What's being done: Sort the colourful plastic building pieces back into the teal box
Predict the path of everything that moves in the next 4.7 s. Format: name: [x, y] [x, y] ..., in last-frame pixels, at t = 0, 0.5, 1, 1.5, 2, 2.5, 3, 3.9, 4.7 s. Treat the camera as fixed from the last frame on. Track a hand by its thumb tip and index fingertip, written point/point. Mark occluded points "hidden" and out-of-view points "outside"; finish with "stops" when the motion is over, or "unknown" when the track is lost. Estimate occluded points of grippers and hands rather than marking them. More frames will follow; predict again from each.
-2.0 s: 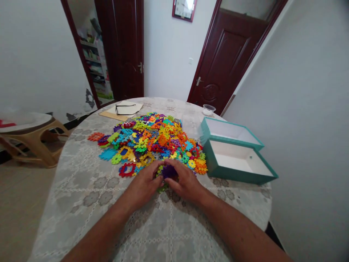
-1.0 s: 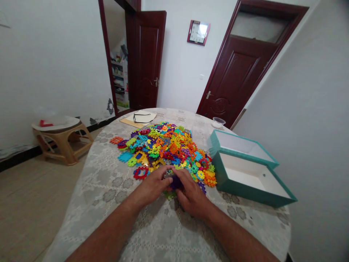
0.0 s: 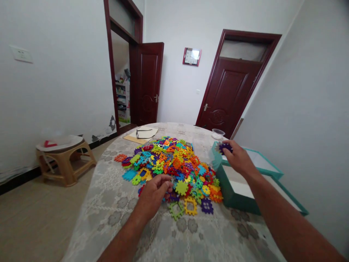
stack of purple and green square pieces: [225, 148] [226, 155] hidden hidden hidden hidden hidden hidden hidden
lime green solid square piece: [182, 188] [182, 188] [182, 188] [186, 185] [192, 208] [183, 204] [185, 204] [185, 202] [188, 196]
left hand: [171, 182]/[172, 181] [167, 179]/[167, 178] [163, 180]/[164, 178] [164, 191]/[167, 184] [165, 180]/[165, 183] [175, 195]/[178, 200] [159, 201]/[161, 192] [165, 194]/[170, 189] [178, 194]/[180, 196]
right hand: [225, 150]/[222, 144] [229, 153]/[227, 149] [198, 179]/[194, 171] [189, 189]/[185, 185] [195, 200]/[199, 207] [186, 199]/[186, 193] [189, 202]/[184, 198] [187, 202]/[184, 189] [190, 193]/[187, 180]

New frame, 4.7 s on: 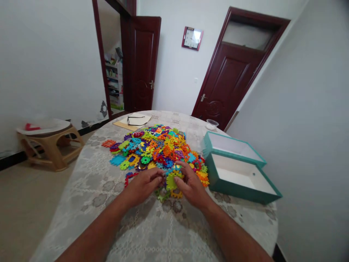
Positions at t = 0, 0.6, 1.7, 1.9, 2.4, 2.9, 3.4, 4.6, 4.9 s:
lime green solid square piece: [173, 181] [223, 139] hidden hidden hidden hidden hidden hidden hidden
purple square window piece: [193, 191] [193, 191] [194, 193] [192, 195] [193, 190] [194, 190] [172, 187] [154, 197] [149, 194]
purple square piece: [162, 181] [162, 181] [162, 181] [163, 181] [166, 181] [168, 185] [164, 188] [153, 196] [148, 192]
yellow square frame piece: [177, 193] [177, 193] [177, 193] [177, 193] [177, 193] [177, 193] hidden [173, 192] [162, 196]
left hand: [164, 179]/[167, 181] [156, 180]/[159, 179] [156, 186]/[159, 187] [159, 190]/[160, 191] [159, 180]/[161, 180] [166, 186]/[170, 185] [162, 189]/[167, 186] [147, 197]/[158, 199] [144, 194]/[152, 196]
right hand: [177, 179]/[175, 166] [223, 139]/[225, 133] [197, 198]/[195, 199] [194, 202]/[193, 202] [197, 194]/[194, 194] [200, 186]/[198, 187] [179, 181]/[177, 184] [176, 200]/[173, 197] [168, 205]/[163, 202]

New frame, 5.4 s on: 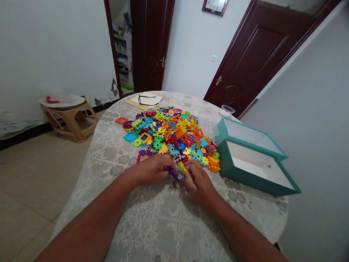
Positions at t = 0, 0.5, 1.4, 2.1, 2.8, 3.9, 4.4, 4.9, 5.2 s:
purple square window piece: [174, 174] [179, 175] [177, 178] [178, 176] [179, 171] [233, 132] hidden hidden hidden
purple square piece: [172, 172] [177, 175] [176, 178] [176, 177] [178, 172] [233, 132] hidden hidden hidden
red square piece: [183, 159] [183, 159] [190, 161] [179, 168] [181, 165] hidden hidden hidden hidden
orange solid square piece: [166, 158] [166, 158] [166, 158] [166, 158] [166, 158] [166, 158] [166, 158] [166, 158] [173, 170]
left hand: [167, 173]/[174, 176] [173, 176]/[182, 170] [172, 179]/[176, 175] [171, 176]/[181, 170] [172, 169]/[182, 160] [136, 143]/[141, 139] [152, 158]/[152, 149] [165, 164]/[169, 150] [166, 163]/[173, 150]
right hand: [186, 176]/[184, 175] [185, 175]/[185, 179] [192, 167]/[189, 163] [187, 171]/[180, 170] [182, 178]/[179, 164] [231, 132]/[235, 131] [219, 136]/[218, 135] [181, 173]/[177, 163] [179, 173]/[172, 166]

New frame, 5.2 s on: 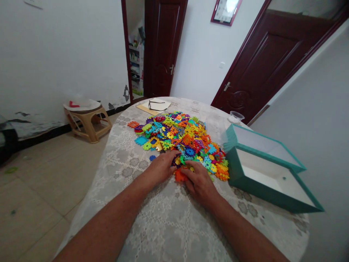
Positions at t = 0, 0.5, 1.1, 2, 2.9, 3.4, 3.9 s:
red square frame piece: hidden hidden hidden [181, 170] [188, 172] [222, 151] [245, 138]
orange solid square piece: [181, 175] [190, 167] [188, 167] [195, 172] [191, 172] [224, 155] [246, 139]
dark purple square frame piece: [176, 161] [176, 159] [177, 158] [182, 166] [187, 170] [223, 149] [245, 136]
left hand: [174, 168]/[181, 155] [172, 166]/[181, 155] [171, 164]/[182, 152] [178, 172]/[192, 158] [190, 169]/[200, 159] [185, 170]/[192, 167] [187, 187]/[190, 183]
right hand: [187, 178]/[181, 171] [193, 171]/[188, 166] [191, 169]/[192, 176] [196, 172]/[194, 170] [188, 173]/[187, 166] [224, 158]/[225, 153] [245, 140]/[246, 138]

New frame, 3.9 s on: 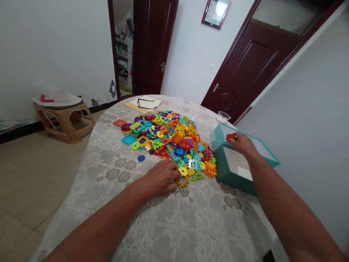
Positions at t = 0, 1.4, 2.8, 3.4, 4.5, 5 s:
blue square piece: hidden [196, 162] [185, 169] [185, 167] hidden hidden
yellow square piece: hidden [169, 165] [165, 158] [181, 171] hidden hidden
left hand: [176, 186]/[179, 182] [167, 167]/[171, 166] [161, 159]/[159, 162] [179, 168]/[179, 173] [171, 168]/[173, 171] [170, 170]/[177, 166]
right hand: [231, 139]/[232, 137] [195, 164]/[194, 158] [188, 173]/[185, 164] [187, 174]/[183, 164] [228, 137]/[227, 136] [192, 174]/[183, 170]

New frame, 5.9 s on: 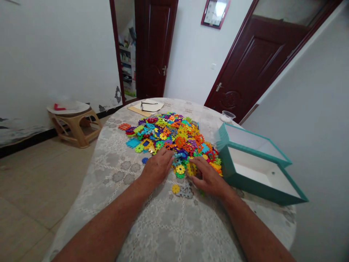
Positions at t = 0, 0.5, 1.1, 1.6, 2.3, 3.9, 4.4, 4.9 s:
yellow square lattice piece: [191, 170] [193, 165] [192, 168] [192, 170] [194, 169] [239, 132] hidden hidden
light blue square piece: [179, 158] [178, 160] [172, 166] [175, 163] [180, 166] [242, 129] hidden hidden
left hand: [173, 159]/[174, 159] [176, 157]/[174, 163] [170, 165]/[172, 159] [169, 173]/[171, 160] [172, 172]/[178, 157] [156, 157]/[159, 150] [156, 160]/[159, 151] [158, 159]/[164, 149]
right hand: [192, 177]/[187, 162] [191, 174]/[192, 159] [190, 171]/[189, 160] [190, 172]/[187, 167] [192, 168]/[190, 162] [239, 131]/[244, 124] [230, 135]/[229, 134] [232, 138]/[231, 134]

